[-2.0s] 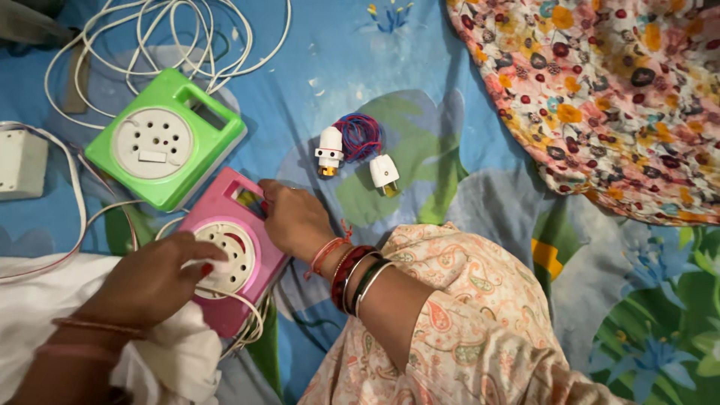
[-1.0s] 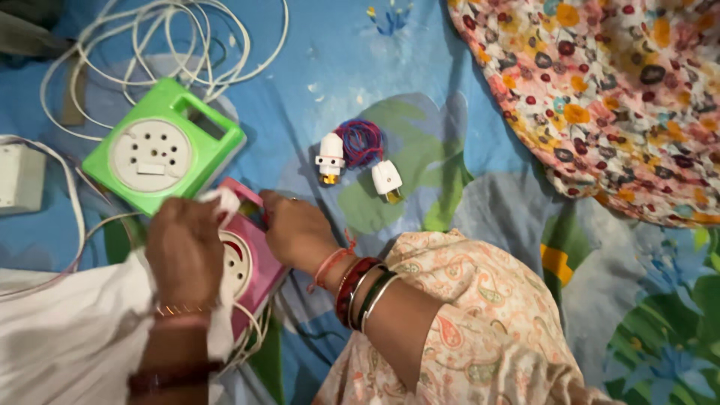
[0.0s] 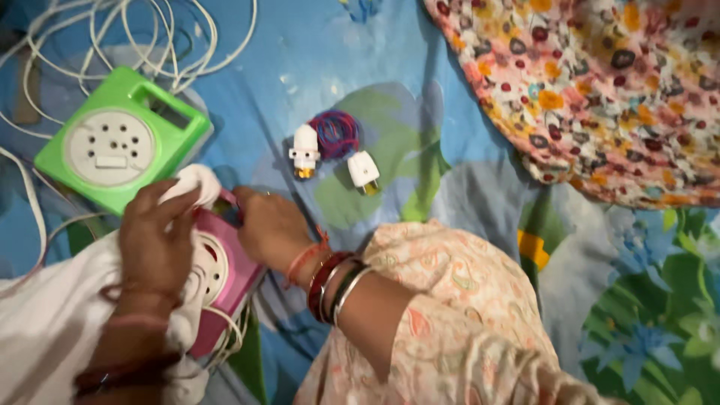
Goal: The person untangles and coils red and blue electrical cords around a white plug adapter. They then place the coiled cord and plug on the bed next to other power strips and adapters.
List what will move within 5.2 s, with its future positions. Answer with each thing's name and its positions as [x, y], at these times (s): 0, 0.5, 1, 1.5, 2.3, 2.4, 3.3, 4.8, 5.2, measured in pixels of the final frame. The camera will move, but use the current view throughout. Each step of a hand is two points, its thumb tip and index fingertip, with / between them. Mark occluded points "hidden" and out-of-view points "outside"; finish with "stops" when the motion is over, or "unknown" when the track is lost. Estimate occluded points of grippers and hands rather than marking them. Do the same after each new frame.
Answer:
white cloth: [79, 315] [41, 352] [37, 370] outside [39, 396] [56, 376] [36, 356] [72, 348] [28, 363]
pink extension cord reel: [205, 264] [196, 264] [201, 267] [208, 277] [197, 234] [197, 232] [179, 242] [181, 236] [179, 244]
left hand: [191, 210]/[195, 193] [137, 286]/[139, 274] [132, 254]/[144, 228] [167, 373]/[170, 336] [192, 247]/[178, 216] [189, 234]/[179, 209] [160, 227]/[144, 214] [191, 226]/[179, 220] [173, 305]/[179, 284]
right hand: [244, 219]/[232, 195] [245, 225]/[232, 197] [246, 212]/[236, 195] [255, 218]/[242, 204] [230, 218]/[261, 188] [224, 239]/[258, 192] [216, 255]/[245, 176] [229, 246]/[248, 171] [228, 236]/[241, 171]

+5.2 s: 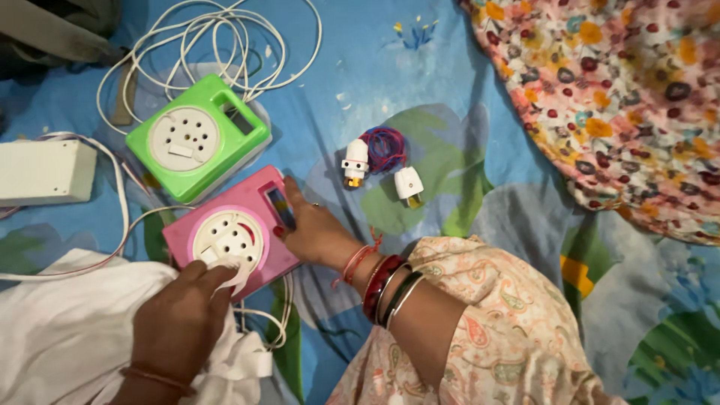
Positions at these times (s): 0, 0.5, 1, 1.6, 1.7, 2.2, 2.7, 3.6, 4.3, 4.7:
white cloth: [107, 326] [126, 335] [112, 336] [122, 324] [119, 328] [115, 329] [94, 342] [105, 342] [90, 356] [105, 363]
left hand: [228, 291]/[233, 273] [247, 222]/[238, 212] [222, 232]/[212, 224] [231, 231]/[218, 223] [222, 215]/[211, 205] [226, 220]/[234, 207] [195, 259]/[191, 244] [190, 260]/[168, 270] [200, 322]/[192, 311] [205, 292]/[191, 268]
right hand: [277, 234]/[293, 176] [278, 237]/[297, 178] [272, 242]/[296, 183] [263, 252]/[302, 179] [259, 254]/[299, 180] [264, 252]/[300, 180] [264, 255]/[293, 181] [254, 254]/[289, 180] [260, 259]/[285, 183] [261, 261]/[287, 185]

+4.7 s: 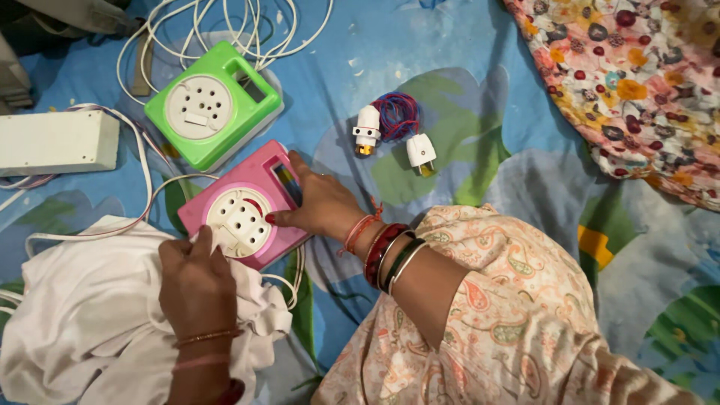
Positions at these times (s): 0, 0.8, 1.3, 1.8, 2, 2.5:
left hand: [219, 251]/[206, 228] [206, 247]/[205, 246] [240, 257]/[239, 263] [245, 263]/[246, 264] [251, 245]/[245, 237] [246, 259]/[251, 248]

